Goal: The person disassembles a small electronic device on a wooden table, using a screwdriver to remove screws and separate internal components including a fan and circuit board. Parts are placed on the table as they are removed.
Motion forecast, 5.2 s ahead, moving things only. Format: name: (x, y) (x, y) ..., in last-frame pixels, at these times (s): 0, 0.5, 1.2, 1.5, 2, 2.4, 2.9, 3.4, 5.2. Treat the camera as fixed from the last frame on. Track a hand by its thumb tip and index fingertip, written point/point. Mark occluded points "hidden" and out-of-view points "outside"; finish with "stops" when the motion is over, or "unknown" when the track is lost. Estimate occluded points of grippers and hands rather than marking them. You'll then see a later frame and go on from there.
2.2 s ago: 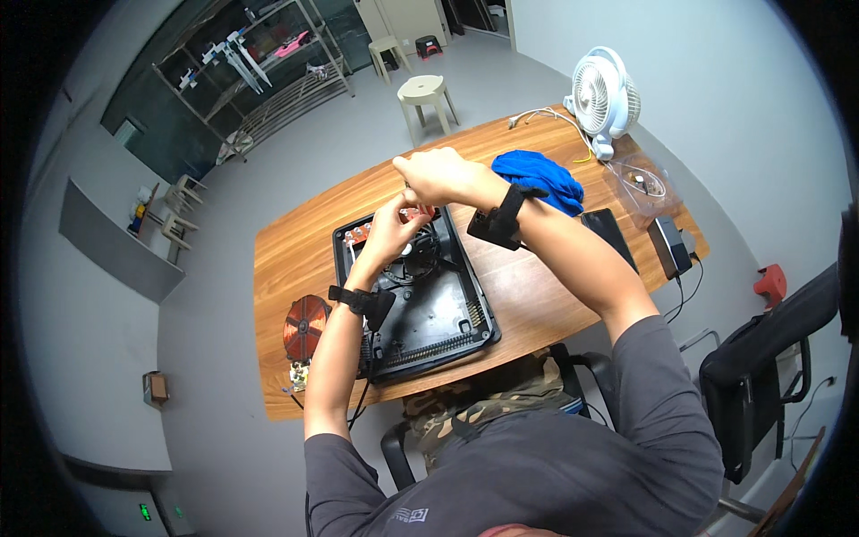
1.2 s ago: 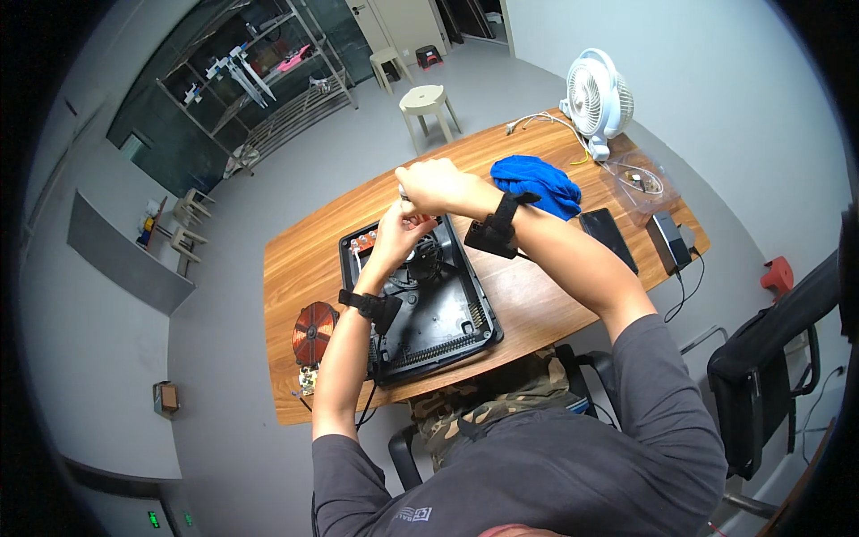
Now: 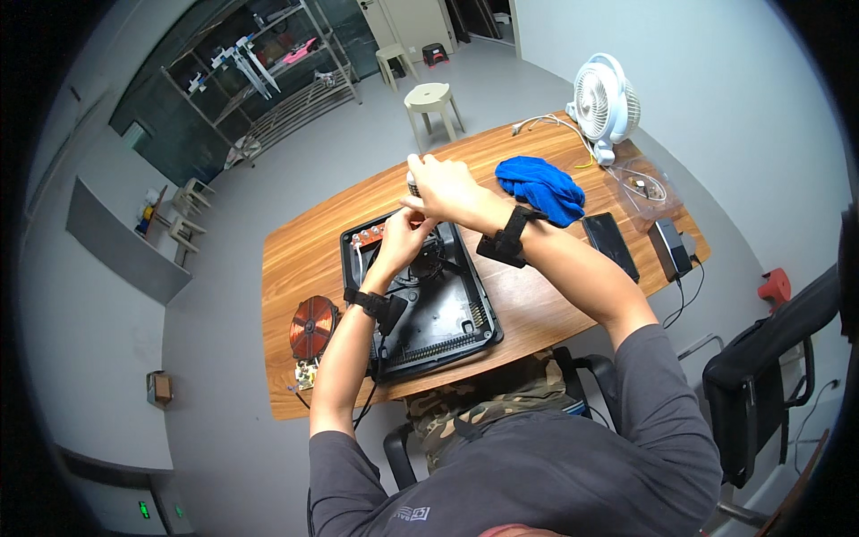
red and black screwdriver: (416, 200) (415, 201) (417, 200) (417, 200) (417, 200) (418, 200) (416, 194) (387, 206) (369, 233)
left hand: (435, 221)/(429, 217) (432, 219)/(425, 218) (433, 220)/(427, 215) (431, 222)/(426, 218) (434, 220)/(426, 215) (433, 221)/(425, 215) (421, 241)/(422, 221) (395, 251)/(390, 243) (362, 244)/(367, 232)
right hand: (414, 202)/(421, 171) (412, 201)/(420, 170) (415, 202)/(420, 175) (417, 201)/(419, 174) (415, 202)/(418, 173) (414, 202)/(421, 175) (405, 190)/(416, 168) (375, 202)/(388, 177) (355, 235)/(358, 208)

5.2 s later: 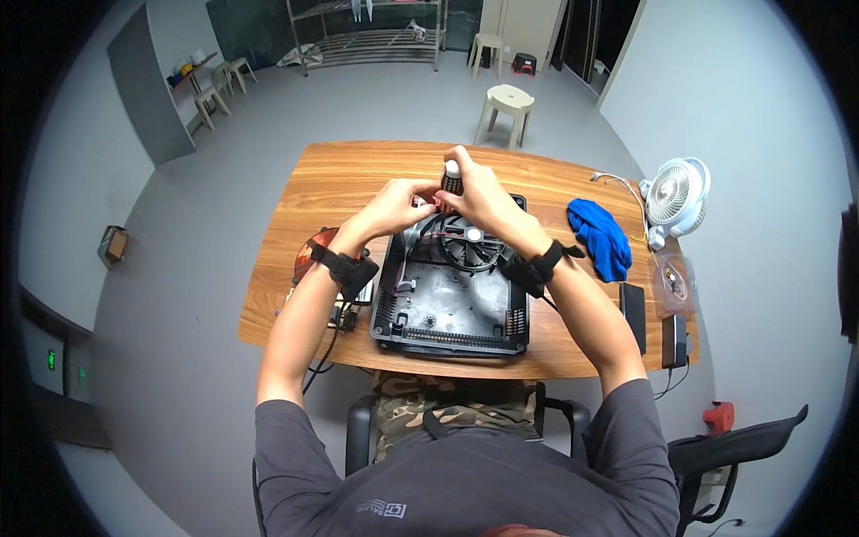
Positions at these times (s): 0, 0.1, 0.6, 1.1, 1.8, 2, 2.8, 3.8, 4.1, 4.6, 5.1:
red and black screwdriver: (450, 196) (447, 190) (447, 188) (433, 188) (433, 182) (429, 181) (431, 193) (437, 193) (427, 189) (431, 184) (433, 179)
left hand: (434, 203)/(443, 194) (443, 200)/(448, 192) (447, 203)/(440, 192) (457, 207)/(443, 190) (452, 205)/(441, 195) (448, 204)/(437, 194) (449, 211)/(438, 200) (455, 211)/(441, 203) (443, 209)/(436, 204) stops
right hand: (435, 191)/(451, 166) (435, 187)/(452, 162) (436, 180)/(444, 169) (429, 176)/(438, 173) (424, 179)/(425, 168) (421, 178)/(425, 167) (428, 184)/(433, 172) (438, 175)/(449, 176) (427, 187)/(433, 170) (432, 180)/(441, 164) (430, 187)/(441, 159)

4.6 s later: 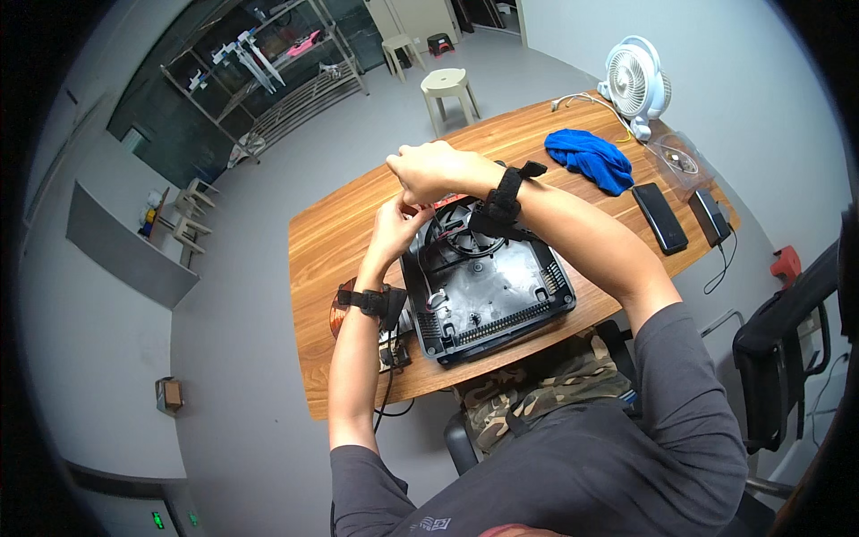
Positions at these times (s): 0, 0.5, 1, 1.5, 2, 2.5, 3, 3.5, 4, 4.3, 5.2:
red and black screwdriver: (407, 196) (407, 191) (412, 191) (407, 196) (409, 196) (411, 192) (408, 198) (413, 190) (411, 191) (395, 191) (451, 183)
left hand: (434, 212)/(425, 206) (432, 210)/(426, 205) (432, 212)/(427, 206) (432, 211)/(424, 207) (432, 210)/(420, 207) (429, 211)/(420, 205) (431, 210)/(416, 207) (432, 212)/(421, 204) (422, 232)/(418, 223) (397, 228)/(394, 221) (380, 263)/(374, 257)
right hand: (405, 192)/(406, 173) (407, 199)/(403, 169) (406, 196)/(410, 170) (406, 202)/(407, 166) (405, 198)/(410, 163) (409, 197)/(413, 163) (403, 201)/(409, 168) (399, 191)/(409, 159) (390, 178)/(406, 151) (377, 173)/(397, 148) (453, 144)/(475, 128)

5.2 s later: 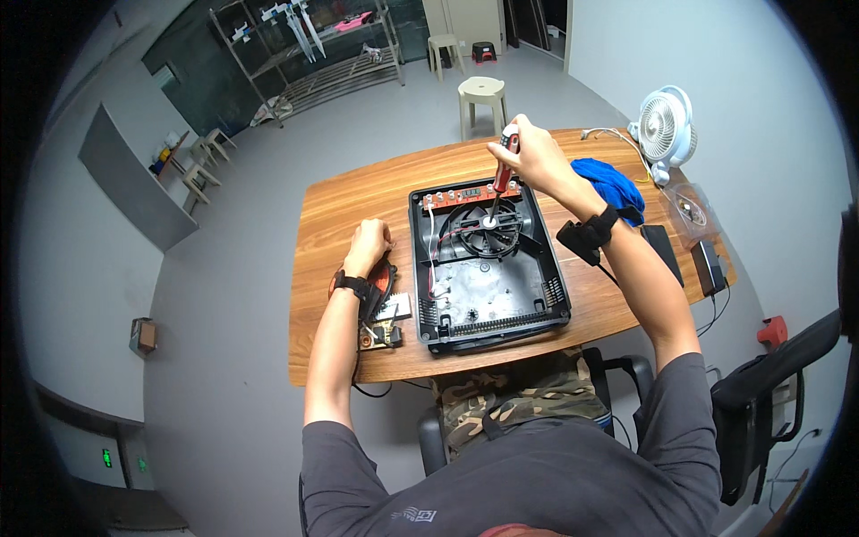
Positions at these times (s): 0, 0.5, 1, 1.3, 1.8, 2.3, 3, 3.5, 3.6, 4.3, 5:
red and black screwdriver: (503, 173) (553, 187) (577, 243) (568, 247) stops
black cooling fan: (487, 226) (487, 226) (487, 226) (487, 226) (491, 224) (485, 220) (446, 192) (434, 175) (450, 188) (490, 193) (494, 191)
left hand: (389, 245)/(385, 238) (384, 232)/(386, 225) (457, 234)/(454, 222) (468, 235)/(467, 221) (463, 232)/(469, 217) (455, 229)/(461, 214) (419, 208)/(422, 189) (407, 194)/(410, 174) (422, 206)/(426, 185) (457, 211)/(461, 189) (463, 206)/(468, 184)
right hand: (490, 146)/(513, 137) (539, 152)/(556, 145) (559, 215)/(575, 209) (554, 222)/(569, 206) (545, 201)/(561, 194) (509, 224)/(508, 208) (478, 192)/(477, 175) (472, 169)/(471, 151) (484, 178)/(481, 160) (523, 184)/(521, 164) (523, 190)/(523, 168)

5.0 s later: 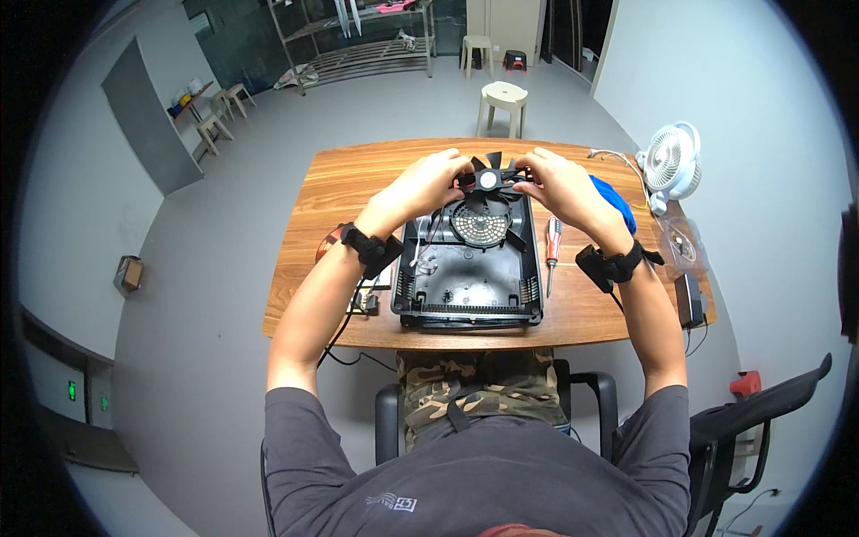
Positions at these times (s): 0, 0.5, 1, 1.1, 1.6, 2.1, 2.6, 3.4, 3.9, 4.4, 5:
red and black screwdriver: (552, 252) (552, 252) (552, 252) (552, 252) (552, 252) (552, 252) (552, 252) (552, 252) (553, 254) (565, 238) (529, 133)
black cooling fan: (489, 180) (434, 141) (358, 192) (362, 195) (364, 205) stops
left hand: (459, 193)/(468, 173) (400, 151)/(409, 133) (338, 201)/(341, 191) (340, 204)/(344, 197) (343, 214)/(350, 203) (387, 190)/(391, 175) (473, 194)/(477, 182) stops
right hand: (518, 187)/(521, 167) (474, 157)/(479, 132) (523, 207)/(533, 197) (534, 210)/(550, 201) (542, 221)/(564, 213) (536, 232)/(558, 227) (536, 232)/(552, 227) (538, 231)/(555, 227) (533, 230)/(551, 226) (555, 219)/(567, 215) (523, 136)/(535, 127)

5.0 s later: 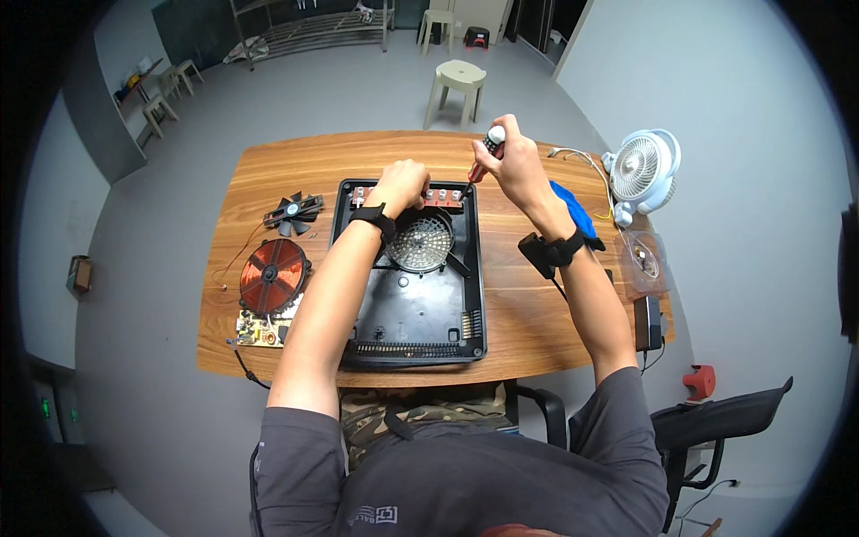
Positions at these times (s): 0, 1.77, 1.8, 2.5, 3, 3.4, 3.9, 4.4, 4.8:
right hand: (475, 143)/(492, 132) (474, 145)/(492, 138) (473, 145)/(492, 139) (471, 145)/(474, 142) (462, 153)/(470, 135) (461, 159)/(476, 137) (467, 153)/(483, 128) stops

